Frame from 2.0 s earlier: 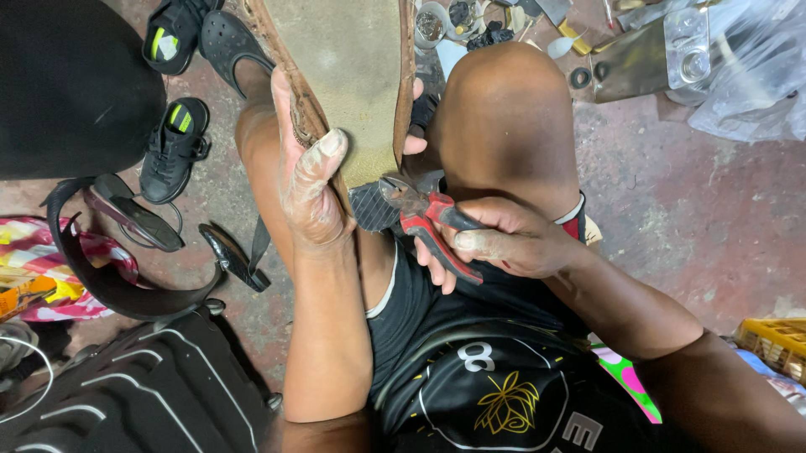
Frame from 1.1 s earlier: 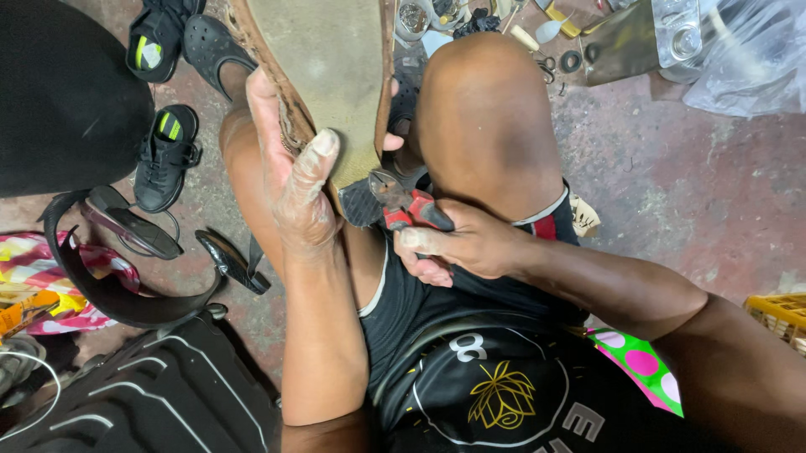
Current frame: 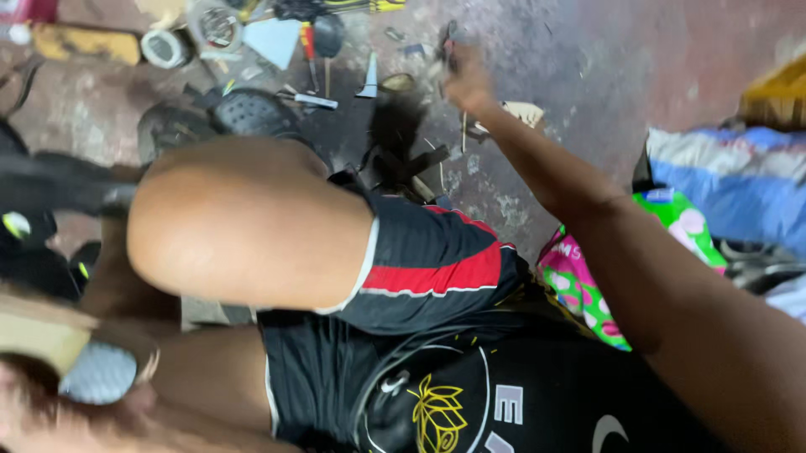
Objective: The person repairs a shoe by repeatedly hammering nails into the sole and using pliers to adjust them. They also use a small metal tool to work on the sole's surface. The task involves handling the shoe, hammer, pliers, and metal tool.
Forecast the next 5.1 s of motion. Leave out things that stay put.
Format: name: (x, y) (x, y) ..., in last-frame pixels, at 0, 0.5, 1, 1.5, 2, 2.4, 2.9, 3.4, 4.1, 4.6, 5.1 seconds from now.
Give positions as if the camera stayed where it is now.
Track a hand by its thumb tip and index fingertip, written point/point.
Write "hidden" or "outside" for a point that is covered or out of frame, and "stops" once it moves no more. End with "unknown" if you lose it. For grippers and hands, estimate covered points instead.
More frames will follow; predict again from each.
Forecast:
tan shoe with black heel: (44, 342) outside (6, 236) (54, 228) (61, 212) (63, 218) (54, 231) (62, 216) (66, 298) (37, 319) outside
red-handled pliers: (450, 48) (464, 69) stops
flat metal hammering bar with wooden handle: hidden hidden (450, 120) (167, 271) (163, 261) (167, 262) (175, 254) (344, 174) (406, 161) hidden hidden
small awl with wooden handle: (398, 83) (398, 83) (398, 83) (398, 83) (398, 83) (398, 83) (398, 83) (398, 83) (398, 83) (398, 83) (405, 98)
left hand: outside (47, 267)/outside (62, 249)/(19, 252) (66, 237)/(21, 249) (57, 227)/(16, 236) (55, 230)/(17, 241) (60, 234)/(13, 251) (80, 218)/(42, 236) (50, 307)/(40, 280) (46, 332)/(12, 308) outside
right hand: (440, 88)/(446, 71) (420, 182)/(411, 170) (441, 161)/(441, 135) (245, 311)/(232, 279) (226, 302)/(212, 273) (230, 299)/(229, 274) (241, 275)/(239, 243) (316, 202)/(308, 179) (415, 192)/(416, 171) (405, 134)/(406, 105) (403, 100)/(401, 80)

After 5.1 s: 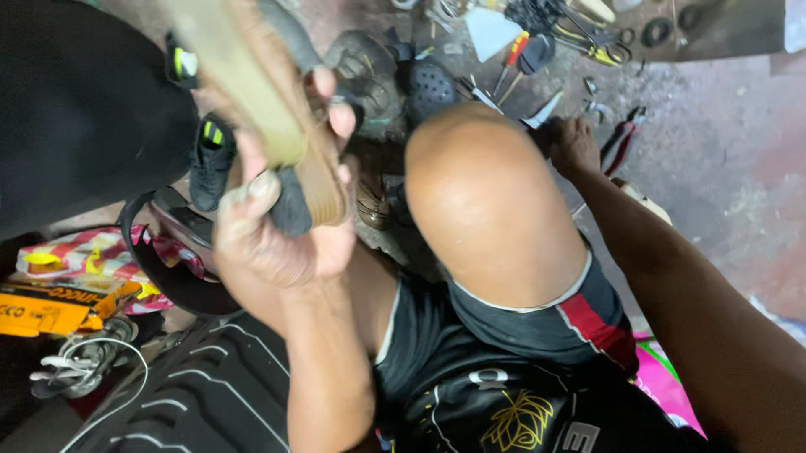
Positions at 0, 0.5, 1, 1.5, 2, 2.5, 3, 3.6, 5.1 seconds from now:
tan shoe with black heel: (258, 94) (239, 124) (281, 151) (260, 141) (265, 146) (262, 145) (254, 139) (234, 129) (158, 38)
small awl with wooden handle: (549, 133) (620, 127) (445, 248) (438, 244) (420, 219) (373, 222) (397, 226) hidden hidden
left hand: (265, 184)/(269, 93) (289, 240)/(239, 117) (235, 201)/(281, 145) (252, 185)/(261, 129) (256, 177)/(275, 124) (233, 176)/(248, 115) (277, 166)/(251, 108) (231, 179)/(239, 118) (206, 112)/(201, 83)
right hand: (552, 136)/(562, 117) (610, 151)/(594, 138) (398, 289)/(355, 267) (395, 286)/(342, 264) (375, 286)/(366, 258) (352, 318)/(300, 282) (379, 309)/(343, 267) (584, 46)/(581, 58) outside/(466, 9)

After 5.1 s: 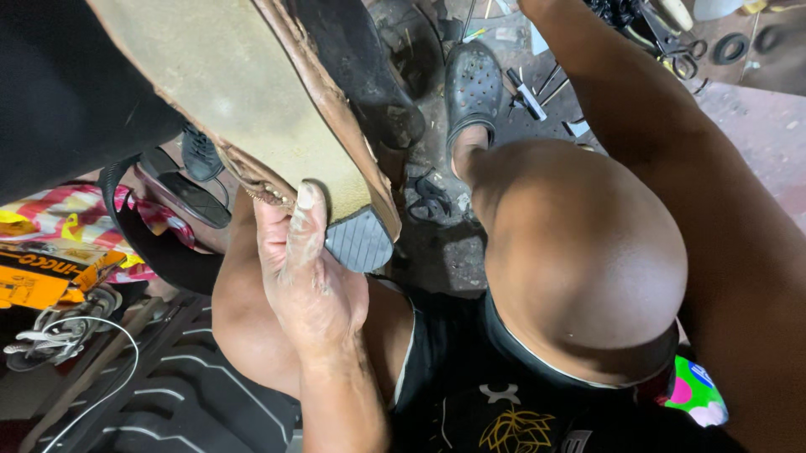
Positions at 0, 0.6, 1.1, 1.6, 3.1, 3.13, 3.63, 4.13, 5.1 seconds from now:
tan shoe with black heel: (258, 101) (269, 117) (256, 105) (275, 111) (332, 115) (333, 116) (334, 121) (338, 150) (368, 194)
left hand: (307, 196)/(295, 149) (314, 197)/(303, 157) (311, 198)/(295, 154) (332, 198)/(310, 152) (339, 136)/(313, 107) (339, 136)/(314, 107) (340, 137)/(308, 106) (362, 180)/(317, 175) (389, 186)/(378, 194)

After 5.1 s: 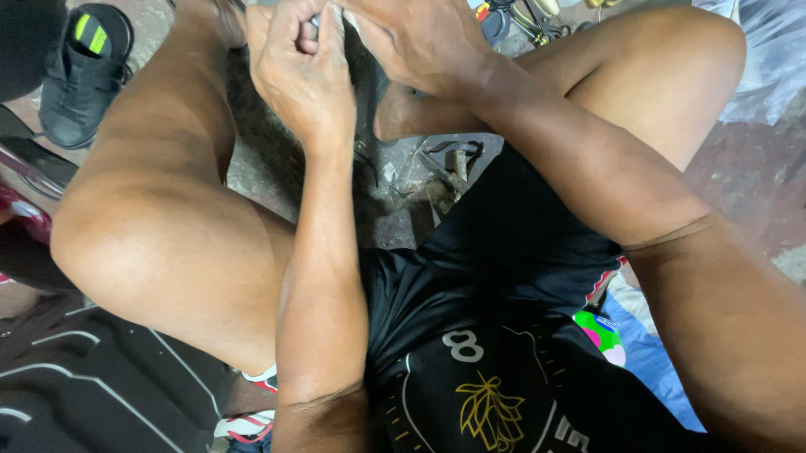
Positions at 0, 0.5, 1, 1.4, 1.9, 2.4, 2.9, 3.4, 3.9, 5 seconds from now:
tan shoe with black heel: (309, 15) outside outside outside outside outside outside outside outside outside
flat metal hammering bar with wooden handle: hidden hidden hidden hidden hidden (542, 110) (404, 55) (398, 60) (401, 58) (404, 53)
left hand: (332, 10)/(320, 13) (337, 32)/(329, 33) (324, 20)/(317, 20) (340, 9)/outside (350, 8)/outside (350, 14)/(339, 2) (345, 9)/outside (346, 11)/(333, 1) (347, 15)/outside (348, 10)/outside

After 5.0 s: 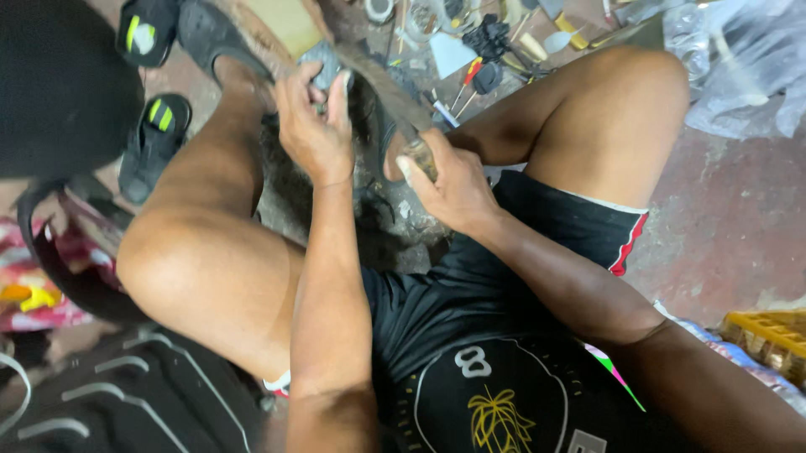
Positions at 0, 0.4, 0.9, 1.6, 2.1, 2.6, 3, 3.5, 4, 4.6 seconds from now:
tan shoe with black heel: (283, 25) (293, 30) (281, 23) (300, 15) outside outside (391, 41) (389, 63) (385, 64) (397, 60)
red-handled pliers: (558, 158) (558, 158) (558, 158) (558, 158) (550, 150) (617, 104) (595, 260) (432, 233) (433, 227) (433, 219)
flat metal hammering bar with wooden handle: (390, 101) (395, 101) (577, 98) (470, 201) hidden hidden hidden hidden hidden hidden
left hand: (344, 74)/(319, 62) (342, 76)/(315, 64) (346, 80)/(313, 65) (340, 77)/(306, 44) (319, 76)/(274, 41) (409, 152)/(332, 99) (434, 185)/(374, 131) (400, 185)/(371, 140) (402, 181)/(368, 136) (383, 185)/(382, 129)
right hand: (401, 160)/(415, 134) (404, 161)/(416, 128) (528, 145)/(526, 126) (476, 230)/(481, 220) (532, 161)/(550, 160) (614, 120)/(613, 106) (618, 275)/(552, 254) (454, 249)/(416, 243) (440, 239)/(418, 243) (422, 239)/(419, 249)

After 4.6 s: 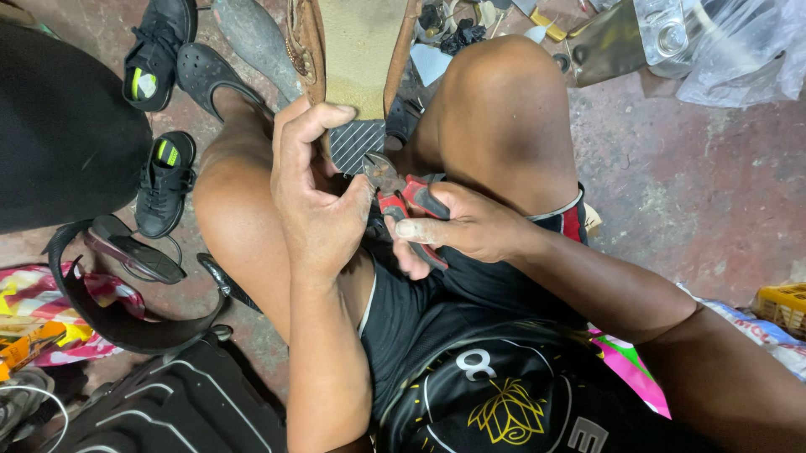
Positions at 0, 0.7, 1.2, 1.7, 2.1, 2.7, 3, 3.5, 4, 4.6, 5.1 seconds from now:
tan shoe with black heel: (353, 57) (328, 60) (312, 59) (261, 37) (266, 91) (226, 31) (220, 52) (256, 77) (254, 80) (265, 78) (274, 74)
red-handled pliers: (401, 201) (390, 196) (402, 201) (578, 112) (530, 156) (545, 165) hidden hidden hidden hidden hidden
flat metal hammering bar with wooden handle: hidden hidden hidden hidden hidden hidden (555, 140) (386, 140) (383, 144) (358, 128) (371, 125)
left hand: (358, 178)/(346, 123) (366, 163)/(328, 120) (359, 163)/(313, 113) (335, 150)/(280, 119) (308, 129)/(254, 105) (317, 119)/(274, 99) (317, 122)/(267, 105) (320, 122)/(268, 101) (315, 117)/(263, 93) stops
right hand: (400, 226)/(400, 237) (385, 206)/(388, 240) (410, 221)/(395, 243) (573, 127)/(559, 119) (508, 174)/(514, 174) (476, 222)/(474, 210) (543, 162)/(549, 143) (426, 205)/(425, 172) (404, 179)/(411, 157) (407, 197)/(396, 181) (386, 185)/(392, 160)

